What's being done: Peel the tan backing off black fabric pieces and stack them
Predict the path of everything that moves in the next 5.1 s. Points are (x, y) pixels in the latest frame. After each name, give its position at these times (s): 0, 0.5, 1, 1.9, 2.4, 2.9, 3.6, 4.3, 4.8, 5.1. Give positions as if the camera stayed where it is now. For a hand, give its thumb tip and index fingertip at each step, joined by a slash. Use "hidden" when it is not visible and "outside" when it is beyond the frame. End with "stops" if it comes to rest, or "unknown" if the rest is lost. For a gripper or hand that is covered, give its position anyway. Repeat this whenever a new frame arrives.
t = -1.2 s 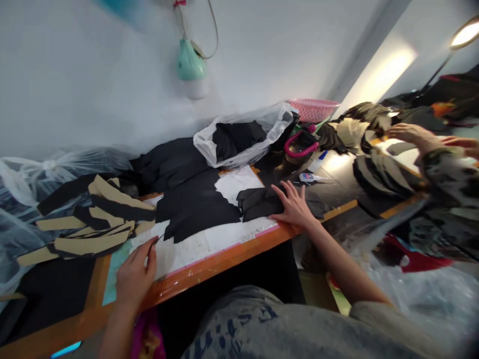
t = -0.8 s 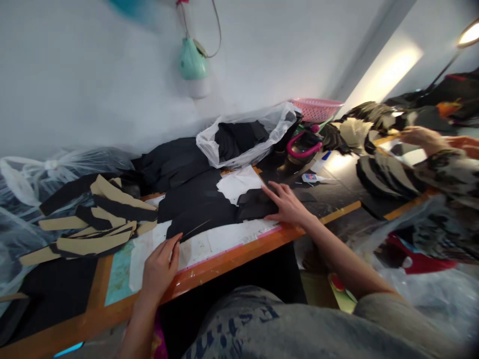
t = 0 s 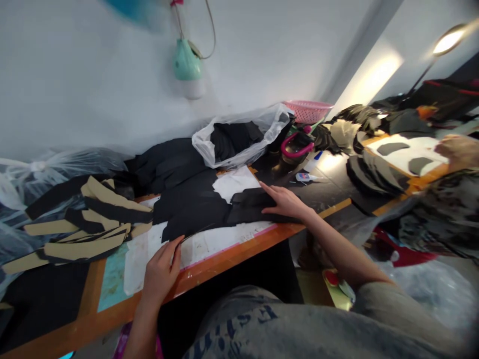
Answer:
stack of black fabric pieces: (254, 205) (255, 210) (262, 211) (264, 202) (268, 204) (272, 207) (281, 206) (277, 207) (274, 202) (255, 179)
black adhesive fabric strip: (192, 233) (190, 232) (168, 241) stops
left hand: (179, 249)/(184, 236) (178, 248)/(182, 237) (207, 227)/(204, 212) (249, 216)/(246, 203) (256, 216)/(251, 192) (258, 220)/(255, 192) (261, 223)/(255, 193) (260, 217)/(260, 196) (267, 210)/(259, 194) (258, 185)/(247, 173)
right hand: (260, 209)/(259, 181) (263, 223)/(252, 194) (276, 189)/(271, 184) (269, 219)/(271, 197) (274, 219)/(275, 195) (283, 220)/(281, 193) (293, 222)/(297, 195) (294, 206)/(285, 195) (277, 212)/(280, 186) (259, 178)/(258, 164)

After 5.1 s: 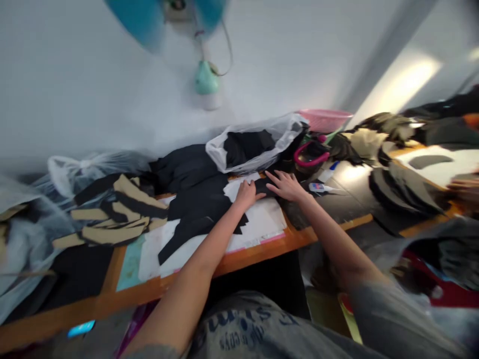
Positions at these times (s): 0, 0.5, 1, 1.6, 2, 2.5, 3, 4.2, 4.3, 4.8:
black adhesive fabric strip: (178, 239) (192, 231) (199, 236) (199, 256) (210, 269) (213, 264) (206, 249) (215, 256) (213, 257) (191, 235)
tan backing paper: hidden hidden hidden hidden hidden hidden (209, 239) (219, 239) (221, 240) (263, 224)
left hand: (267, 193)/(256, 180) (197, 234)/(189, 218) (195, 245)/(192, 227) (207, 252)/(218, 238) (205, 252)/(207, 251) (212, 249)/(216, 247) (196, 258)/(199, 255) (212, 262)/(207, 251) (207, 260)/(199, 252) (155, 260)/(141, 261)
right hand: (268, 186)/(268, 171) (226, 215)/(223, 202) (217, 233)/(214, 224) (216, 245)/(222, 249) (225, 237)/(228, 246) (226, 239)/(229, 247) (225, 243)/(227, 243) (221, 256)/(218, 263) (224, 248)/(224, 253) (277, 201)/(282, 206)

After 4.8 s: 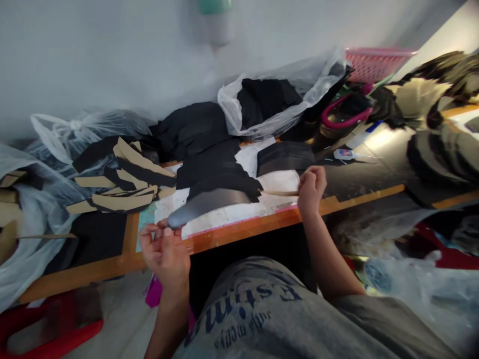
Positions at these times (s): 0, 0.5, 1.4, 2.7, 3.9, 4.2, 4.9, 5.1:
black adhesive fabric strip: (206, 203) (238, 213) (224, 198) (217, 199) (281, 154) (279, 162) hidden hidden
tan backing paper: (283, 193) (262, 236) (269, 227) hidden hidden hidden (269, 237) (254, 250)
black adhesive fabric strip: hidden hidden hidden hidden (167, 183) (159, 195) (228, 219) (230, 247)
curved black fabric piece: hidden hidden (225, 194) (222, 195) (284, 158) (282, 167) hidden hidden
left hand: (170, 227)/(157, 228) (256, 243)/(229, 219) (200, 203)/(194, 196) (207, 205)/(199, 205) (165, 187)/(166, 181) (155, 193)/(155, 184) (226, 212)/(230, 202) (230, 223)/(240, 215)
right hand: (303, 168)/(308, 173) (248, 223)/(253, 229) (246, 195)/(253, 200) (229, 196)/(228, 187) (273, 161)/(277, 157) (291, 160)/(291, 158) (233, 214)/(239, 217) (236, 221)/(244, 222)

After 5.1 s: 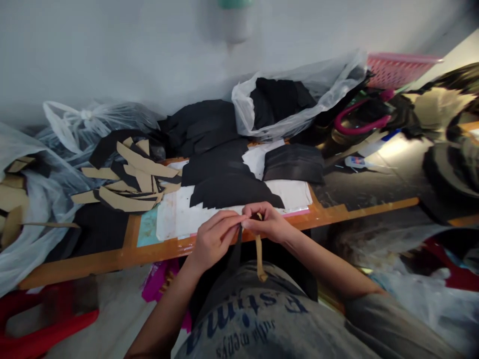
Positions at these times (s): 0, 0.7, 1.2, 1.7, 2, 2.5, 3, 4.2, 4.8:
tan backing paper: (260, 256) (320, 207) (300, 235) (295, 226) (292, 229) (304, 226) (284, 231) (289, 238) (283, 229)
black adhesive fabric strip: (235, 251) (254, 216) (251, 204) (250, 197) (248, 198) (249, 198) (243, 195) (242, 205) (246, 209)
curved black fabric piece: hidden (244, 193) (244, 193) (244, 193) (244, 193) (244, 193) (243, 192) (240, 203) (245, 207)
left hand: (235, 225)/(247, 218) (219, 212)/(216, 211) (223, 206)/(220, 206) (223, 200)/(220, 202) (222, 201)/(219, 203) (227, 202)/(219, 200) (228, 202)/(212, 186) (211, 216)/(208, 216) (220, 217)/(216, 221)
right hand: (243, 224)/(249, 226) (334, 183)/(331, 185) (281, 211)/(283, 208) (276, 199)/(288, 208) (274, 200)/(282, 208) (278, 202)/(292, 201) (274, 199)/(269, 195) (273, 211)/(274, 212) (273, 209)/(275, 212)

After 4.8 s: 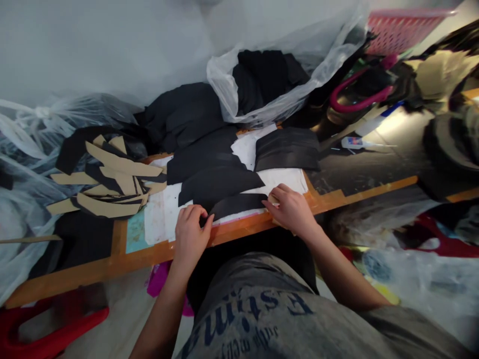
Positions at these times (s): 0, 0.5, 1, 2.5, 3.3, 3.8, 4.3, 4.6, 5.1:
tan backing paper: (278, 221) (285, 230) (281, 222) (280, 220) (282, 223) (280, 223) (286, 229) (281, 231) (275, 232)
black adhesive fabric strip: (238, 203) (235, 213) (233, 204) (232, 204) (232, 204) (230, 204) (217, 210) stops
curved black fabric piece: (237, 201) (232, 201) (232, 201) (232, 201) (230, 202) (228, 203) (214, 210) stops
left hand: (211, 215)/(207, 219) (204, 219)/(199, 225) (205, 213)/(199, 220) (201, 213)/(198, 220) (203, 213)/(200, 219) (203, 215)/(196, 209) (252, 214)/(254, 206) (257, 210)/(257, 209) (255, 207)/(255, 210)
right hand: (267, 201)/(269, 203) (268, 211)/(256, 201) (264, 199)/(271, 202) (264, 198)/(269, 202) (263, 199)/(266, 203) (263, 199)/(265, 202) (262, 201)/(265, 207) (259, 207)/(261, 208) (261, 208)/(260, 210)

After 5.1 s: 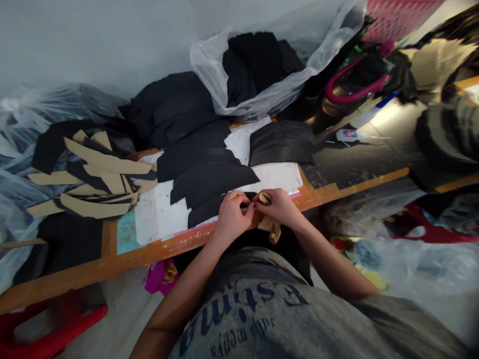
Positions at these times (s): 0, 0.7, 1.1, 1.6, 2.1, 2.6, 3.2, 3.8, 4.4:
tan backing paper: (270, 227) (267, 226) (277, 219) (283, 223) (282, 226) (291, 216) (300, 206) (286, 211) (276, 227)
black adhesive fabric strip: (211, 208) (211, 209) (212, 209) (220, 206) (228, 202) (280, 166) (278, 165) (295, 160) (295, 160)
curved black fabric piece: (208, 208) (208, 209) (208, 211) (217, 206) (226, 201) (278, 166) (276, 164) (293, 159) (293, 159)
tan-backed black fabric strip: hidden hidden hidden hidden hidden hidden hidden (88, 214) (137, 212)
left hand: (249, 203)/(250, 205) (247, 203)/(247, 205) (239, 197)/(240, 201) (256, 211)/(262, 201) (213, 216)/(201, 208) (214, 197)/(209, 182) (144, 206)/(144, 192) (121, 215)/(121, 202) (149, 212)/(144, 201)
right hand: (256, 204)/(254, 206) (259, 204)/(260, 194) (278, 198)/(273, 197) (274, 185)/(286, 199) (257, 196)/(261, 197) unknown

